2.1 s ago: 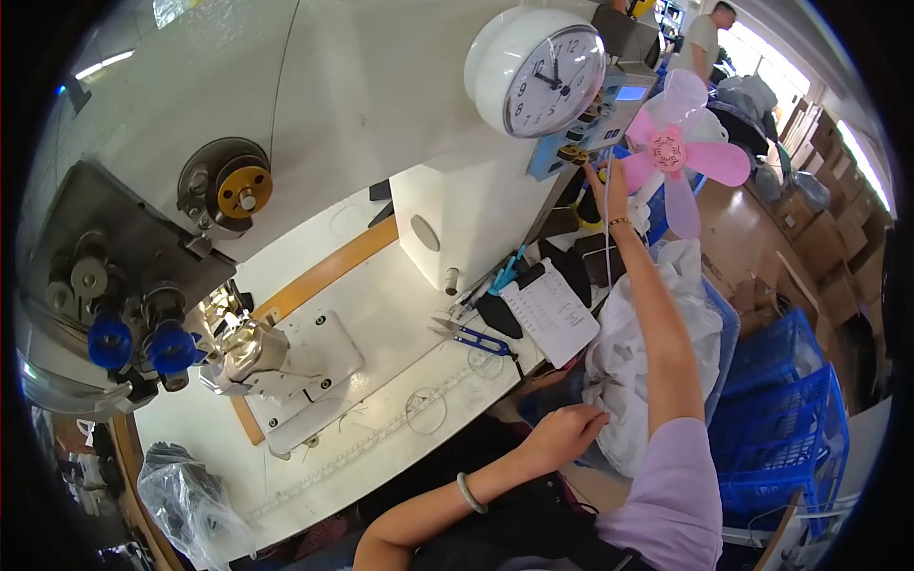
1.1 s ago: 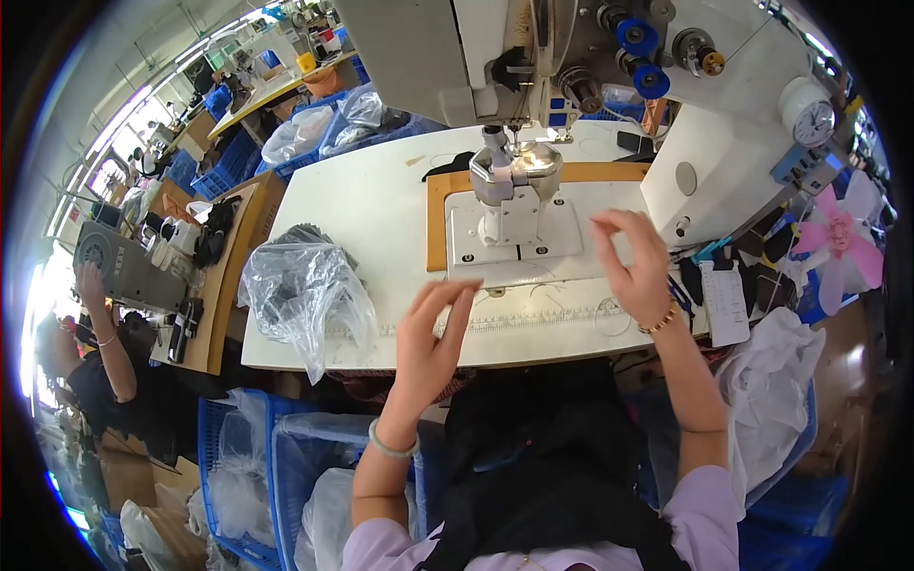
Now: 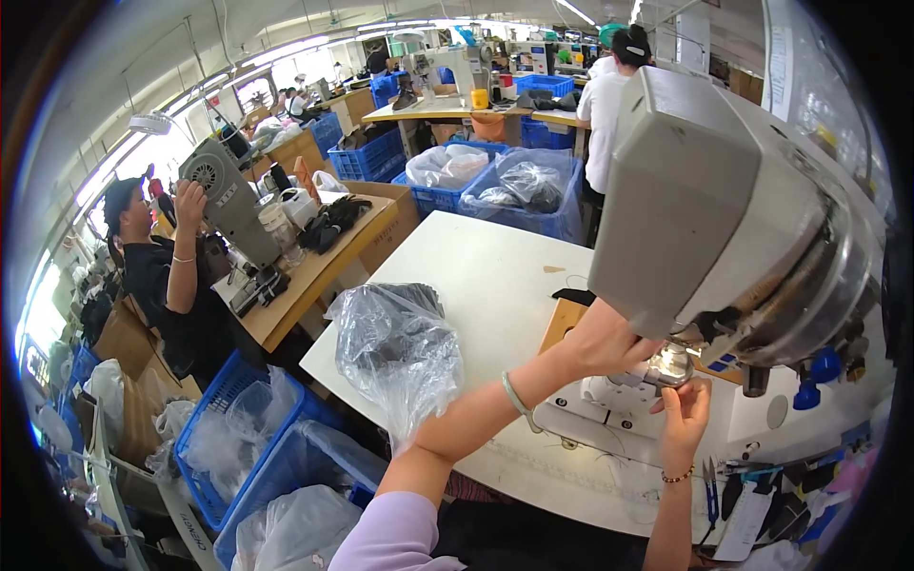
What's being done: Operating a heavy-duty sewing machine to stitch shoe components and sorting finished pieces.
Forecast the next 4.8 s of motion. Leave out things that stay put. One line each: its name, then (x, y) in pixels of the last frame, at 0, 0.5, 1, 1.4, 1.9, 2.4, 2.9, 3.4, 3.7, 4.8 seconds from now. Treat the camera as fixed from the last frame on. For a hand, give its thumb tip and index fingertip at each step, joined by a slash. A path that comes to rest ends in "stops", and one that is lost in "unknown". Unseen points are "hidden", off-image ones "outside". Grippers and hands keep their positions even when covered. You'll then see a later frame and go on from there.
dark sewing thread: hidden hidden hidden hidden hidden (645, 349) (651, 346) (647, 330) (654, 349) hidden
left hand: (657, 341)/(657, 328) (645, 343)/(647, 328) (620, 315)/(614, 302) (649, 331)/(648, 323) (643, 366)/(642, 358) (637, 377)/(638, 364) (652, 336)/(653, 323) (640, 338)/(643, 330) (639, 363)/(644, 353) (458, 525)/(455, 526)
right hand: (665, 389)/(678, 390) (657, 395)/(670, 392) (654, 387)/(667, 390) (656, 384)/(670, 386) (761, 367)/(756, 345) (650, 357)/(669, 352) (649, 362)/(659, 356) (758, 384)/(766, 372) (809, 333)/(776, 311) (809, 343)/(781, 323)

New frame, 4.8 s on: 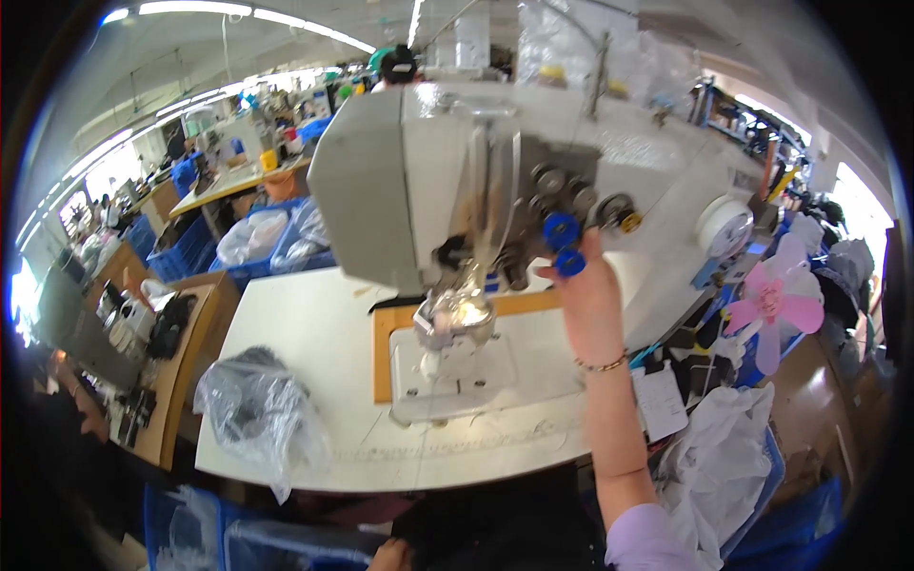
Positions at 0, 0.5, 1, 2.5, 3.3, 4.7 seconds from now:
dark sewing thread: hidden (455, 421) (404, 345) (451, 428) (453, 440) (456, 302)
left hand: (410, 545)/(409, 547) (434, 467)/(437, 472) (393, 352)/(418, 357) (451, 472)/(453, 470) (450, 492)/(453, 502) (463, 314)/(448, 309)
right hand: (590, 232)/(557, 233) (470, 390)/(462, 393) (572, 308)/(552, 297) (599, 221)/(565, 212) (606, 223)/(575, 221) (603, 226)/(576, 206)

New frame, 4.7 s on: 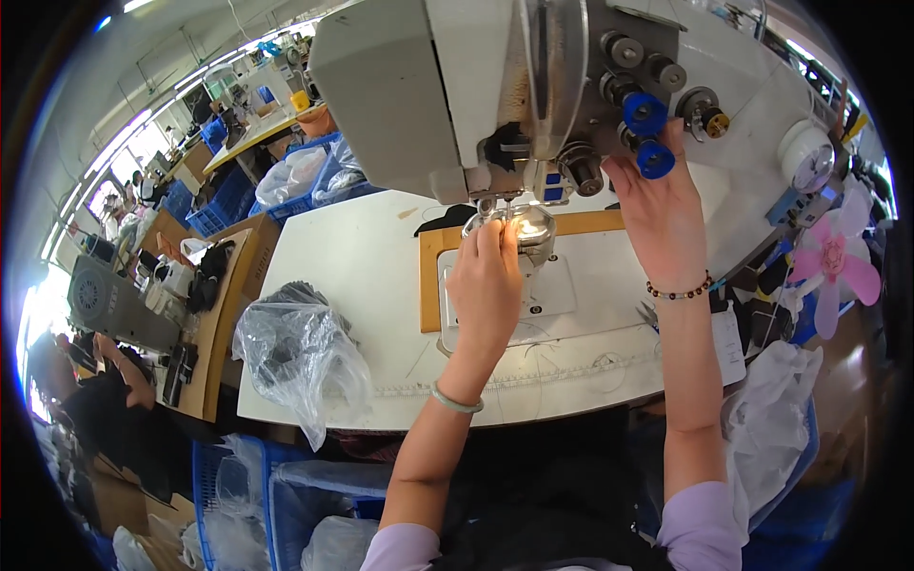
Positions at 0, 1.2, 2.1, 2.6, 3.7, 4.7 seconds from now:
blue-handled thread snips: (651, 317) (645, 314) (516, 348) (514, 345) (639, 329) (639, 329)
dark sewing thread: (508, 218) (501, 381) (490, 327) hidden hidden hidden
tangle of dark thread offcuts: hidden hidden (501, 386) (493, 377) (382, 433) hidden
left hand: (517, 232)/(500, 226) (494, 405)/(496, 413) (483, 379)/(486, 392) (472, 363)/(469, 377) (353, 439)/(368, 439) (246, 397)/(251, 398)
right hand: (678, 133)/(645, 108) (650, 310)/(656, 305) (509, 356)/(514, 345) (501, 352)/(518, 345) (390, 439)/(389, 432) (533, 365)/(536, 356)

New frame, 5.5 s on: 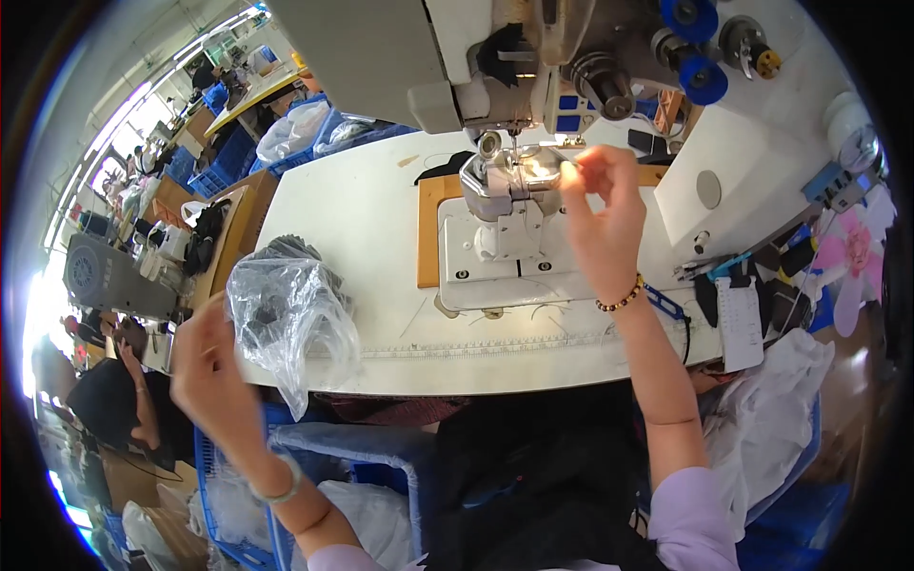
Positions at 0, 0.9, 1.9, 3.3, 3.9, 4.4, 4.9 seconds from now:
dark sewing thread: (557, 166) (549, 166) (521, 168) (526, 155) (579, 187) (580, 251) (526, 283)
left hand: (225, 327)/(220, 309) (512, 176)/(502, 172) (512, 177)/(504, 175) (519, 171)/(512, 179) (505, 197)/(494, 185) (566, 245)/(570, 242) (536, 292)/(549, 301)
right hand: (566, 163)/(578, 161) (593, 132)/(585, 166) (532, 171)/(535, 165) (539, 159)/(532, 151) (595, 187)/(586, 189) (598, 263)/(587, 259) (569, 284)/(535, 283)

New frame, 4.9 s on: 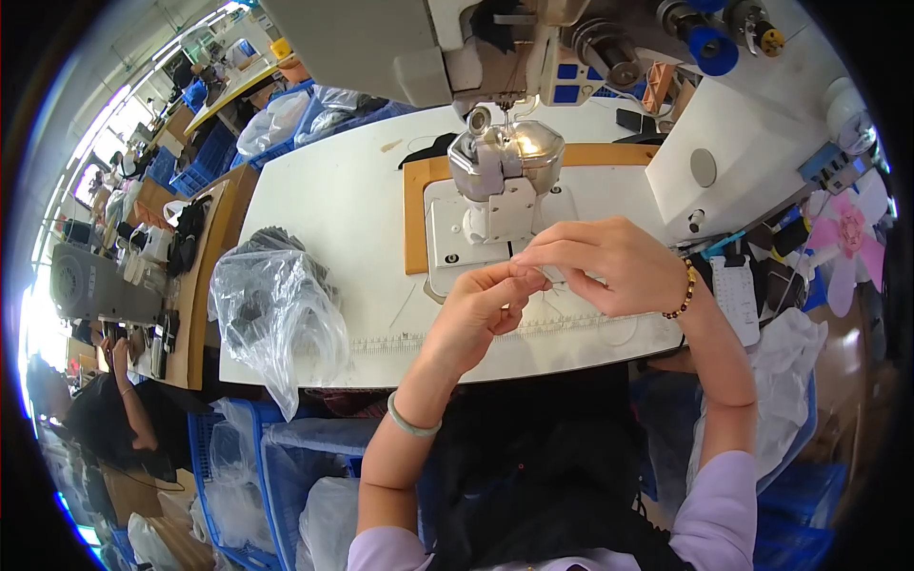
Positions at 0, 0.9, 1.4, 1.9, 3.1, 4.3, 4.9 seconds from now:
blue-handled thread snips: (635, 266) (635, 266) (635, 266) (635, 266) (589, 256) (602, 251) (597, 265)
dark sewing thread: (520, 266) (541, 273) (560, 280) (574, 219) (579, 207) (574, 219) (527, 237)
left hand: (531, 274)/(544, 283) (527, 277)/(535, 284) (534, 244)/(561, 225) (565, 223)/(565, 215) (573, 209)/(565, 205) (564, 226)/(558, 218) (538, 261)/(532, 239)
right hand: (564, 265)/(530, 264) (557, 274)/(556, 265) (571, 287)/(569, 277) (641, 246)/(639, 230) (597, 233)/(574, 252) (593, 251)/(593, 254) (545, 263)/(525, 224)

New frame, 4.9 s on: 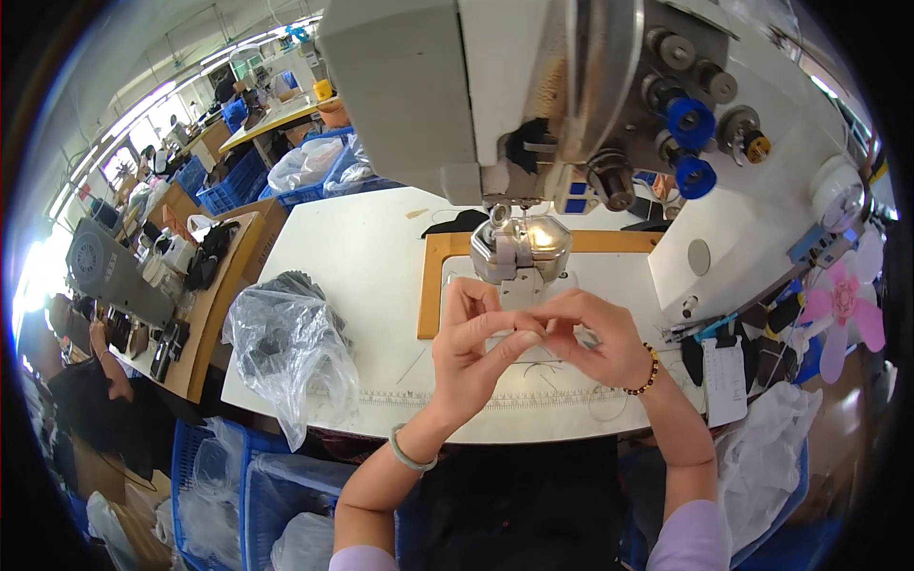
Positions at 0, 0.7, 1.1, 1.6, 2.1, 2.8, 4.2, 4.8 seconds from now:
dark sewing thread: (531, 320) (541, 231) (543, 225) (552, 220) stops
left hand: (538, 342)/(535, 322) (512, 243)/(513, 220) (515, 242)/(515, 226) (524, 234)/(525, 219) stops
right hand: (544, 344)/(531, 309) (556, 235)/(558, 219) (556, 229)/(554, 219) (564, 228)/(564, 219) stops

